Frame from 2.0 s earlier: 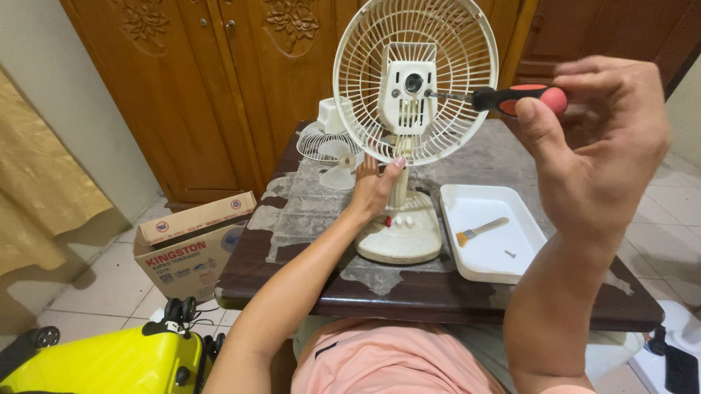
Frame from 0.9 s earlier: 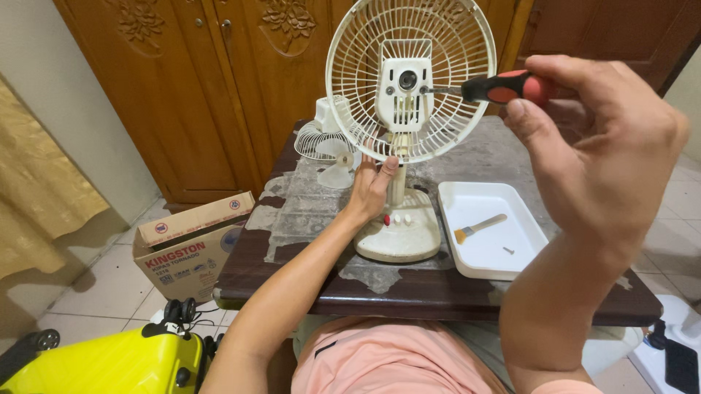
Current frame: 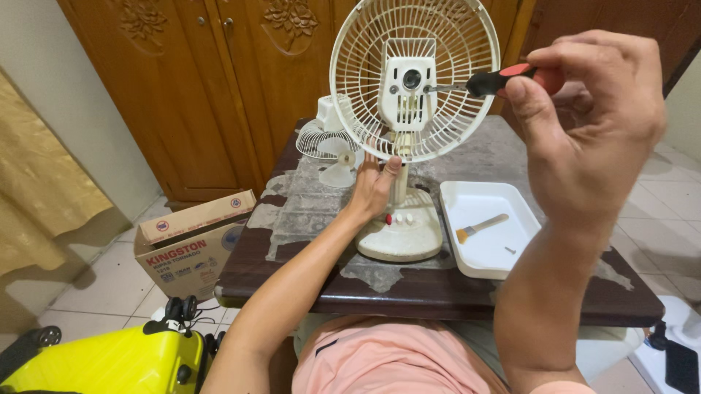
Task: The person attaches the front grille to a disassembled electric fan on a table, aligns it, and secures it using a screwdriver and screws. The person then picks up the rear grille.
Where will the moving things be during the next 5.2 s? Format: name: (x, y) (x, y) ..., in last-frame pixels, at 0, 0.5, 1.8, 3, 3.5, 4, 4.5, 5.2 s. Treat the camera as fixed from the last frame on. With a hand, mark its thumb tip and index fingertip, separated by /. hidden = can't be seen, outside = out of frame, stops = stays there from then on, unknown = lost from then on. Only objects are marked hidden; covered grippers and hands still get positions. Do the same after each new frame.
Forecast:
red and black screwdriver: (495, 83) (493, 89) (484, 102) (495, 93) (493, 92) (499, 93) (504, 98) (503, 103)
right hand: (510, 76)/(536, 58) (511, 86)/(545, 76) (498, 98)/(526, 96) (529, 94)/(547, 61) (512, 87)/(548, 73) (540, 91)/(563, 87) (547, 99)/(566, 86) (546, 115)/(558, 94)

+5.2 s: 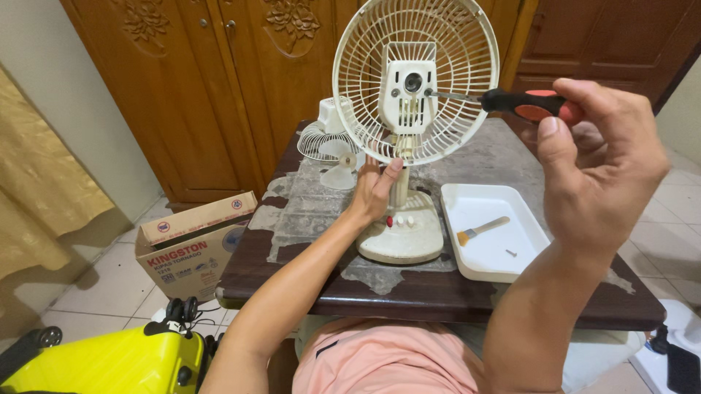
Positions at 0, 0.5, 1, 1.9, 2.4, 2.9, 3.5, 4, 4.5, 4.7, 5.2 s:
red and black screwdriver: (506, 102) (500, 99) (521, 107) (563, 176) (518, 196) (514, 208) (511, 213) (496, 237) stops
left hand: (398, 160)/(388, 135) (396, 160)/(388, 139) (392, 157)/(391, 137) (405, 163)/(381, 133) (405, 164)/(384, 137) (416, 182)/(390, 151) (408, 181)/(393, 158) (409, 181)/(393, 159) (409, 192)/(392, 170) (393, 212)/(373, 200) (229, 197)/(228, 184)
right hand: (550, 114)/(561, 93) (528, 98)/(549, 80) (573, 114)/(593, 105) (626, 184)/(630, 178) (555, 193)/(561, 182) (554, 217)/(549, 202) (534, 225)/(532, 207) (524, 211)/(537, 200) (529, 205)/(541, 196) (526, 198)/(537, 188) (467, 195)/(473, 186)

